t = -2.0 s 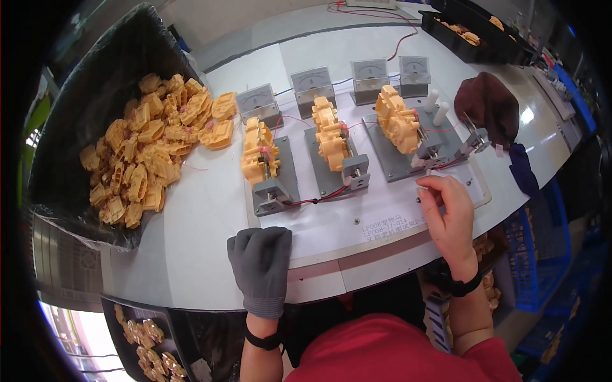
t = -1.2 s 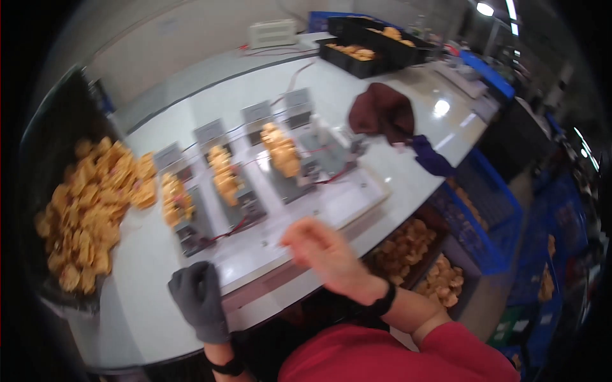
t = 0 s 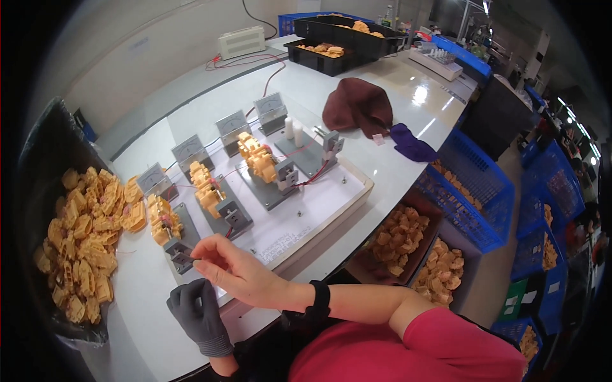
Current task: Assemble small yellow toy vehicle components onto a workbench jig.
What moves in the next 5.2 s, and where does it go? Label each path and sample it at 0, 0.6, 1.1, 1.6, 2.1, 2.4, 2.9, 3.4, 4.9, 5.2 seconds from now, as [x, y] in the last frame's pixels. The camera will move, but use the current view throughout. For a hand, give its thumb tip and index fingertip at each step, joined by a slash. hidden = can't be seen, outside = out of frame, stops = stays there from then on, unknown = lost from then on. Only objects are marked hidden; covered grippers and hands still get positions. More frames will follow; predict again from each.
left hand: [208, 290]/[203, 286] [162, 251]/[150, 235] [169, 176]/[167, 188] [148, 197]/[152, 211] [167, 250]/[166, 233] [174, 245]/[175, 234] [157, 248]/[161, 229] stops
right hand: [199, 268]/[195, 257] [202, 265]/[194, 240] [194, 274]/[182, 241] [210, 286]/[204, 273] [212, 281]/[213, 276] [215, 283]/[217, 274] [185, 265]/[187, 261] [182, 266]/[184, 264] stops

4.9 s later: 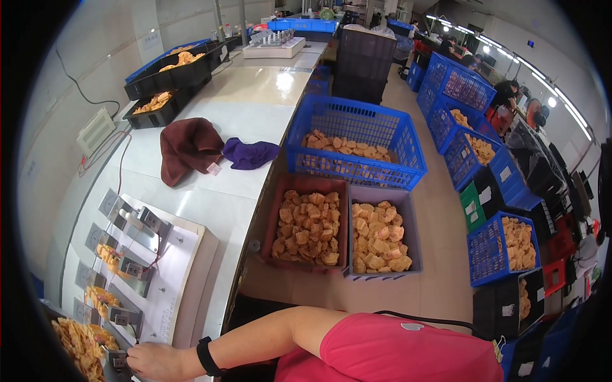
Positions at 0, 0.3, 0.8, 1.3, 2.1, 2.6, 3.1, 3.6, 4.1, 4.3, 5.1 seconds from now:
left hand: [127, 368]/[120, 351] [126, 365]/[119, 350] [127, 363]/[126, 357] [127, 336]/[127, 324] [166, 364]/[154, 342] [204, 379]/[179, 355] [241, 328]/[199, 298] [227, 327]/[201, 297] [233, 324]/[210, 290] [243, 328]/[209, 294] unknown

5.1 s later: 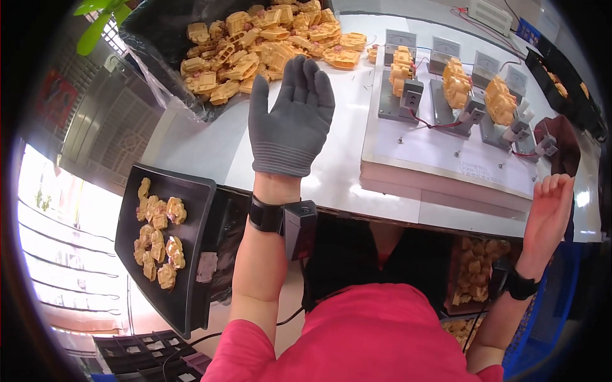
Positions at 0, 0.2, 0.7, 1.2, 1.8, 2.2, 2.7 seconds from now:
left hand: [258, 75]/[291, 60] [253, 81]/[282, 68] [255, 46]/[282, 34] [328, 43]/[320, 13] [330, 69]/[330, 54] [386, 140]/[387, 121] [412, 146]/[407, 140]
right hand: [570, 181]/[560, 182] [553, 177]/[540, 181] [312, 231]/[313, 208] [309, 220]/[298, 225] [441, 185]/[443, 182] [495, 175]/[496, 169] [468, 154]/[468, 149]

